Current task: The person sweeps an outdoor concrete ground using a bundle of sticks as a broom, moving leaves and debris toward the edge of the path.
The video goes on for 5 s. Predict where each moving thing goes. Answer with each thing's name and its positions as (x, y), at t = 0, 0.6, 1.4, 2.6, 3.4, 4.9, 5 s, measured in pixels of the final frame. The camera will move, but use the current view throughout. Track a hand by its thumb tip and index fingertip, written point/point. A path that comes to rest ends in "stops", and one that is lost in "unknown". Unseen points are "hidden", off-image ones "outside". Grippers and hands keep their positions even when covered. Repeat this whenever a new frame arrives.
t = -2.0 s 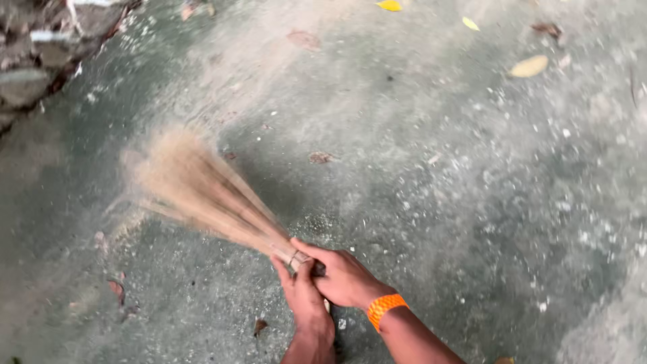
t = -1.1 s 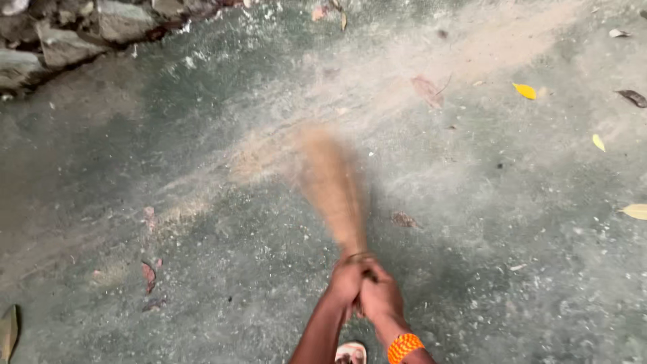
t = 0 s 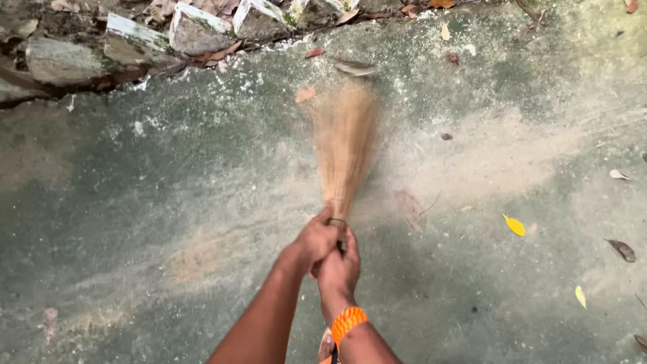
stick bundle broom: (342, 157) (234, 122) (276, 93) (403, 84) (451, 88) (497, 129) (515, 117)
left hand: (342, 236)/(329, 207) (289, 186)/(265, 174) (279, 172)/(271, 148) (415, 148)/(405, 136) (466, 162)/(438, 144) (518, 211)/(489, 180) (529, 204)/(493, 174)
right hand: (323, 236)/(335, 227) (276, 200)/(278, 187) (257, 168)/(278, 162) (397, 160)/(400, 159) (466, 162)/(473, 154) (509, 220)/(510, 212) (512, 218)/(518, 203)

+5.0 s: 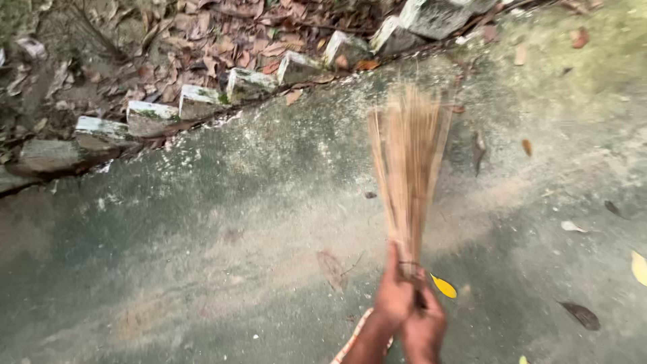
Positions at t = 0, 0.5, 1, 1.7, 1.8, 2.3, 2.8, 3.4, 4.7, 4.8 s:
stick bundle broom: (407, 182) (308, 265) (455, 204) (555, 163) (508, 145) (512, 153) (359, 123) (386, 73) (498, 63) (513, 47)
left hand: (416, 272)/(389, 237) (369, 320)/(331, 304) (490, 323)/(454, 290) (543, 261)/(510, 219) (530, 249)/(493, 216) (538, 223)/(507, 198) (431, 166)/(395, 160) (424, 146)/(394, 129) (505, 129)/(479, 109) (513, 127)/(488, 104)
right hand: (404, 284)/(416, 267) (374, 335)/(369, 318) (475, 335)/(475, 314) (526, 262)/(531, 246) (513, 261)/(517, 239) (529, 230)/(528, 222) (446, 174)/(433, 158) (418, 169)/(423, 149) (496, 143)/(506, 132) (502, 138)/(518, 123)

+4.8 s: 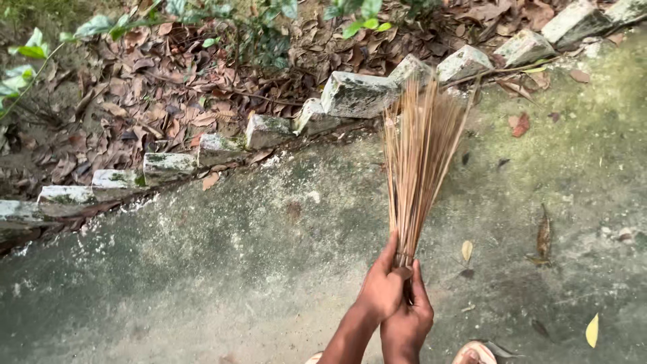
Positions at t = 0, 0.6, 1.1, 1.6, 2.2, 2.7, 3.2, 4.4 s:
stick bundle broom: (414, 172) (465, 163) (384, 175) (507, 129) (582, 137) (470, 171) (424, 191) (592, 250)
reddish-brown leaf: hidden hidden hidden (638, 39) outside stops
left hand: (404, 270)/(390, 231) (481, 241)/(459, 210) (455, 251)/(419, 228) (515, 237)/(489, 200) (547, 231)/(532, 196) (503, 245)/(490, 229) (502, 262)/(461, 245) outside/(545, 306)
right hand: (394, 279)/(416, 260) (469, 254)/(479, 242) (456, 263)/(451, 238) (500, 251)/(519, 226) (566, 241)/(544, 228) (518, 258)/(517, 255) (518, 283)/(506, 257) outside/(584, 354)

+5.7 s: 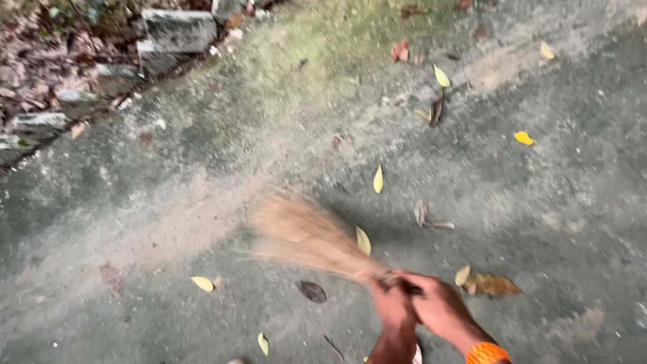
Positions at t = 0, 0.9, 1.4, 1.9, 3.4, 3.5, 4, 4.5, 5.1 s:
stick bundle broom: (315, 243) (272, 245) (185, 325) (248, 188) (305, 23) outside (254, 46) (238, 11) (306, 3)
left hand: (398, 276)/(379, 268) (338, 287)/(326, 277) (286, 328)/(262, 330) (285, 289)/(265, 261) (317, 95)/(316, 85) (324, 75)/(321, 58) (306, 90)/(298, 91) (292, 45)/(260, 32) (324, 59)/(306, 48)
right hand: (402, 292)/(398, 276) (339, 307)/(338, 286) (273, 354)/(269, 332) (275, 312)/(288, 275) (307, 100)/(313, 96) (305, 87)/(330, 68) (296, 81)/(299, 80) (299, 83)/(302, 72) (327, 92)/(337, 88)

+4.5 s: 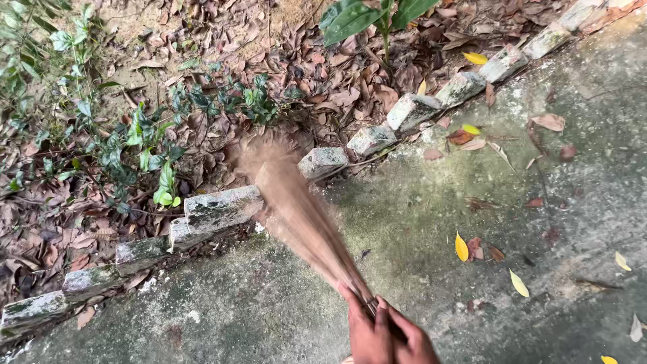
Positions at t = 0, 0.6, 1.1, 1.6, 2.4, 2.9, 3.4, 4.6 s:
stick bundle broom: (308, 227) (384, 219) (490, 211) (477, 255) (554, 293) (472, 342) (542, 276) outside
bright yellow oval leaf: (461, 247) (461, 247) hidden hidden (490, 238) (568, 191) stops
pale yellow-green pointed leaf: (519, 283) (519, 283) (519, 283) (519, 283) (519, 283) (519, 283) (519, 283) outside
left hand: (385, 300)/(345, 275) (429, 331)/(395, 290) (488, 298)/(455, 258) (536, 342)/(500, 311) outside/(538, 334) outside outside/(558, 347) outside
right hand: (384, 325)/(382, 300) (418, 337)/(420, 317) (485, 305)/(477, 293) (533, 361)/(521, 346) outside outside outside outside

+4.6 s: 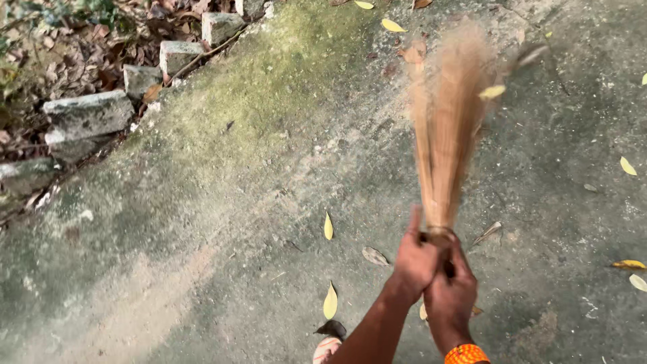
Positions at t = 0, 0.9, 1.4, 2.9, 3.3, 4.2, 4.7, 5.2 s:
stick bundle broom: (445, 136) (395, 225) (486, 248) outside outside outside outside outside
cream oval leaf: hidden hidden outside outside (523, 224) stops
dark brown oval leaf: (331, 329) (331, 329) (375, 233) (378, 218) stops
pale yellow leaf: (330, 301) (330, 301) (398, 220) (423, 201) stops
pale yellow-green pointed leaf: (491, 92) (550, 76) (550, 76) hidden hidden hidden hidden hidden
left hand: (443, 241)/(417, 210) (479, 306)/(431, 288) (526, 337)/(482, 306) outside outside outside outside outside
right hand: (445, 245)/(449, 233) (506, 328)/(496, 294) outside/(539, 350) outside outside outside outside outside

